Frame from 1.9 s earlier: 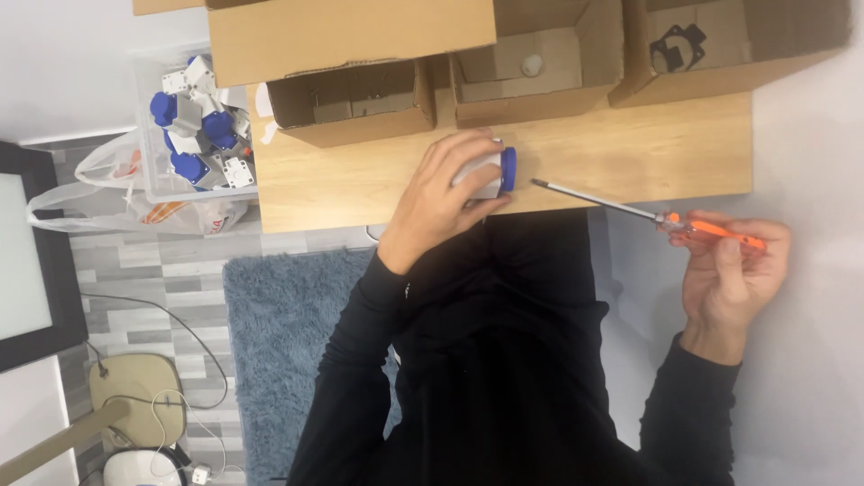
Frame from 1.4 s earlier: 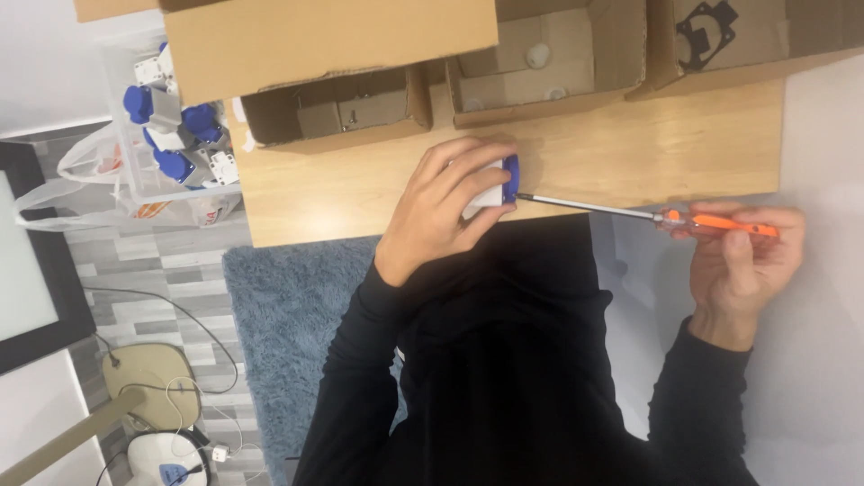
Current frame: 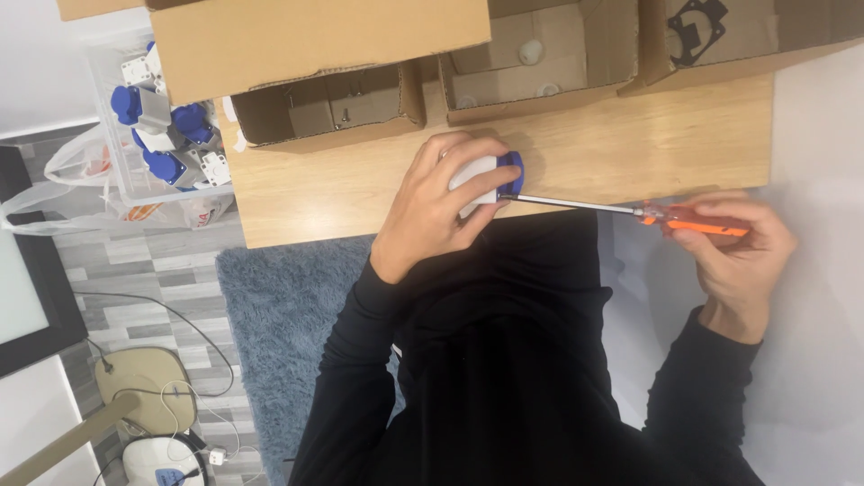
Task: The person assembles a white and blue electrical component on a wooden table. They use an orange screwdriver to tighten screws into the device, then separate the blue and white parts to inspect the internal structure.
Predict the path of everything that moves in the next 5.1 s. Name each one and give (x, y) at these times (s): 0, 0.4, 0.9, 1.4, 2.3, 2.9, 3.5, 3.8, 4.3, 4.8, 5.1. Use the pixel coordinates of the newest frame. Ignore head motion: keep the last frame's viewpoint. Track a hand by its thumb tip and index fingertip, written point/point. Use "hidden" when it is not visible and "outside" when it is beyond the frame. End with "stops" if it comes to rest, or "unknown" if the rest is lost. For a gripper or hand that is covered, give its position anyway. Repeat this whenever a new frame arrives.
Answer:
right hand: (670, 233)/(701, 211) (720, 235)/(680, 194) (676, 231)/(698, 220) (686, 213)/(681, 210) (682, 221)/(687, 215) (686, 219)/(690, 210) (687, 213)/(683, 209) (666, 238)/(689, 208) (669, 235)/(689, 218) (688, 207)/(679, 207) (676, 225)/(696, 199)

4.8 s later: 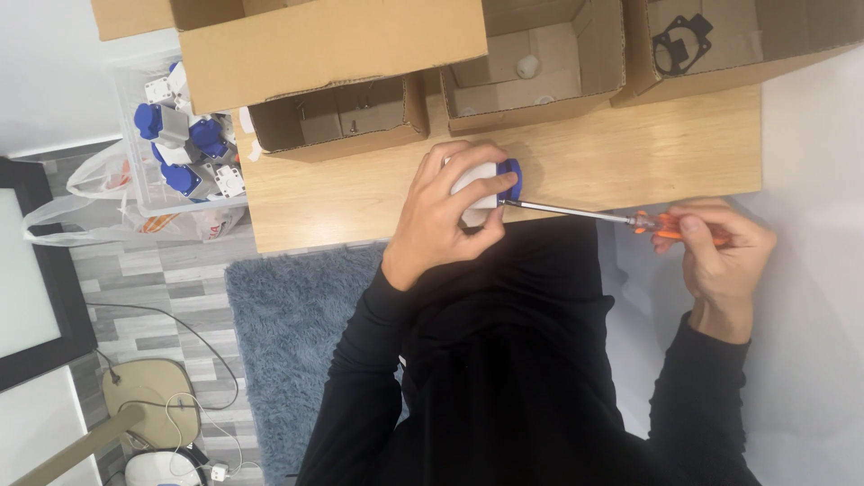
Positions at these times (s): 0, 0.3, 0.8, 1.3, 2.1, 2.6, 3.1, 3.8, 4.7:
orange-handled screwdriver: (625, 220) (624, 212) (622, 216) (630, 218) (648, 208) (658, 193) (659, 207) (641, 217) (624, 213)
small metal screw: (502, 201) (502, 201) (504, 203) (507, 202) (394, 141) hidden hidden hidden hidden
left hand: (500, 201)/(510, 182) (501, 201)/(511, 182) (502, 202)/(510, 184) (511, 201)/(508, 184) (390, 143)/(382, 147) (393, 142)/(383, 153) (515, 216)/(497, 165) (513, 213)/(500, 194) (504, 209)/(507, 195)
right hand: (683, 214)/(674, 215) (672, 231)/(689, 206) (681, 219)/(673, 215) (693, 236)/(692, 231) (709, 233)/(712, 226) (709, 229)/(728, 216) (740, 227)/(742, 215) (716, 234)/(722, 223) (694, 213)/(686, 212)

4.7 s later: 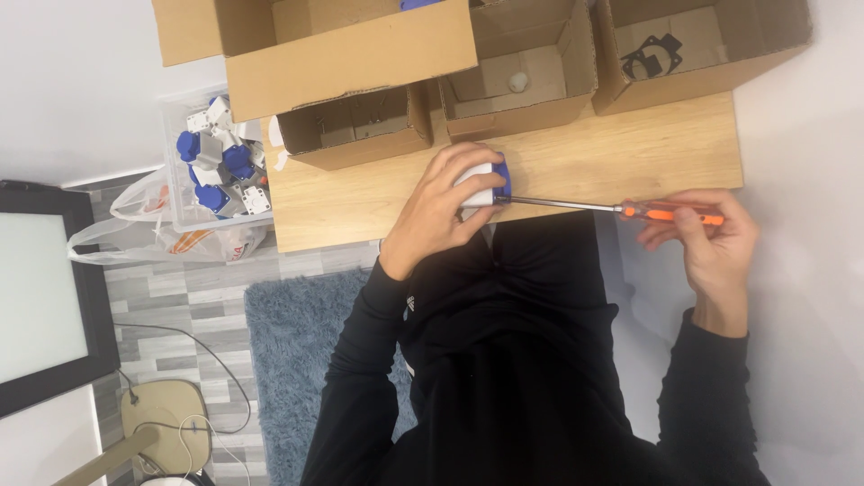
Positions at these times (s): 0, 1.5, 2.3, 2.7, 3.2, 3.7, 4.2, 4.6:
right hand: (678, 203)/(672, 205) (666, 205)/(649, 228) (665, 209)/(656, 211) (649, 235)/(669, 219) (653, 221)/(656, 212) (683, 208)/(657, 202) (655, 238)/(669, 222) (658, 222)/(655, 208)

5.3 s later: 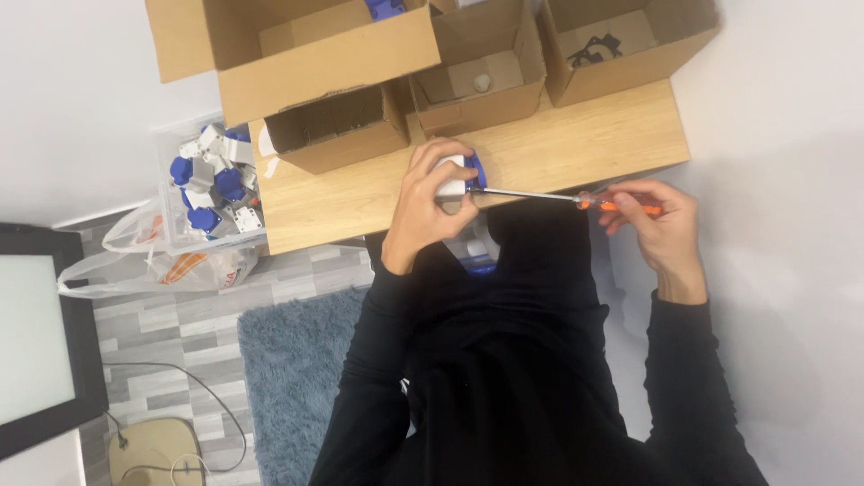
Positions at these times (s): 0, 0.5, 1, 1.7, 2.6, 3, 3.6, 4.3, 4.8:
orange-handled screwdriver: (571, 198) (573, 199) (574, 194) (580, 197) (587, 146) (548, 140) (544, 140) stops
blue socket cover with black core: (475, 173) (473, 173) (471, 171) (471, 168) (465, 150) (465, 150) (465, 150) (472, 158) (466, 158)
white socket housing: (450, 177) (449, 178) (447, 177) (448, 179) (443, 158) (443, 158) (443, 158) (459, 177) (459, 182)
small metal screw: hidden hidden (467, 188) (467, 185) (455, 173) (365, 131) hidden hidden hidden
left hand: (474, 198)/(475, 180) (471, 197)/(474, 180) (465, 190)/(469, 181) (468, 188)/(470, 180) (453, 172)/(451, 171) (368, 137)/(356, 136) (465, 186)/(442, 162) (500, 192)/(481, 147) (490, 187)/(479, 148)
right hand: (619, 193)/(615, 185) (619, 190)/(607, 184) (616, 207)/(624, 183) (626, 194)/(624, 184) (629, 144)/(642, 144) (573, 149)/(588, 136) (568, 148)/(582, 138) stops

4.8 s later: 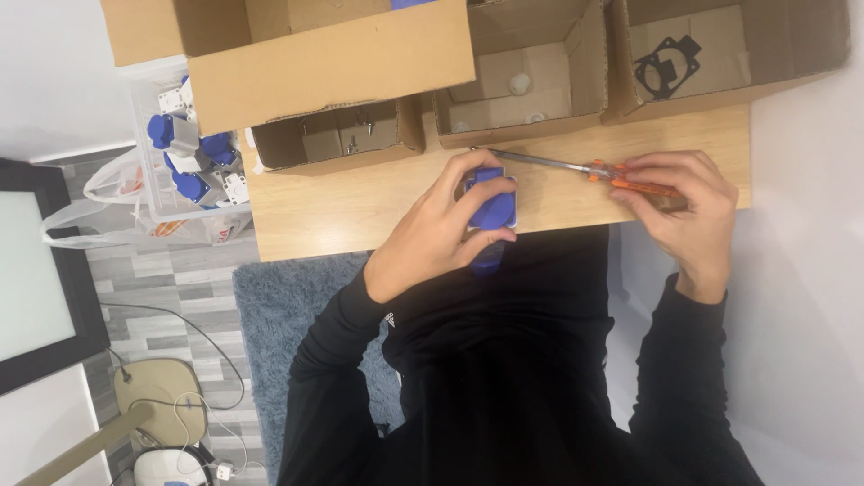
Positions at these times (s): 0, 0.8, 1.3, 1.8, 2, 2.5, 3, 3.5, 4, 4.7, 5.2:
orange-handled screwdriver: (581, 167) (586, 165) (586, 165) (586, 165) (586, 165) (591, 167) (683, 94) outside outside outside outside
blue socket cover with black core: (493, 200) (528, 241) (524, 225) (304, 290) (110, 419) (42, 434) hidden outside outside outside outside
white socket housing: (479, 220) (492, 200) stops
black rubber gasket: hidden hidden (559, 205) (692, 19) (718, 40) (718, 40) (718, 40) hidden hidden hidden hidden
left hand: (515, 234)/(509, 187) (549, 284)/(547, 234) (550, 258)/(547, 222) (358, 370)/(251, 346) (308, 361)/(99, 378) (224, 374)/(125, 385) unknown
right hand: (608, 185)/(630, 177) (544, 200)/(539, 187) (595, 182)/(587, 184) (837, 28)/outside (667, 129)/(666, 117) (564, 166)/(557, 159) (683, 99)/(683, 73) outside/(693, 66) outside outside outside

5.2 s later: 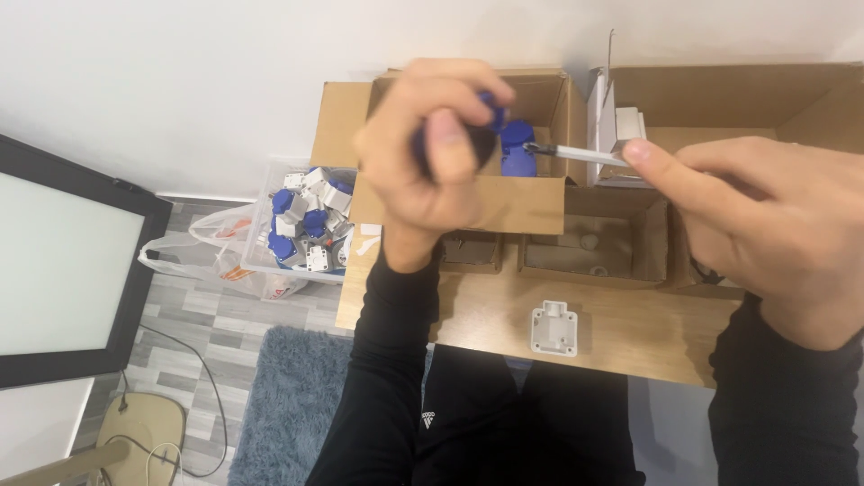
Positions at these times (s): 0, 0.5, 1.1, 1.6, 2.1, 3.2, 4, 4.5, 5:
orange-handled screwdriver: (682, 169) (676, 198) (681, 187) (683, 181) (685, 179) (694, 174) (672, 170) (670, 192) (667, 186)
blue socket cover with black core: (459, 135) (474, 156) (496, 151) (498, 146) (494, 146) (499, 138) (484, 129) (449, 137) (473, 142)
left hand: (449, 112)/(482, 116) (463, 116)/(497, 139) (497, 110)/(522, 136) (499, 108)/(525, 132) (499, 105)/(522, 131) (506, 94)/(526, 125) (474, 87)/(512, 108) (414, 96)/(468, 104) (456, 103)/(496, 118)
right hand: (723, 140)/(640, 149) (681, 163)/(612, 186) (660, 153)/(611, 170) (663, 143)/(614, 166) (673, 139)/(619, 162) (699, 134)/(620, 152) (653, 129)/(597, 154) (642, 150)/(615, 172) (622, 158)/(610, 160)

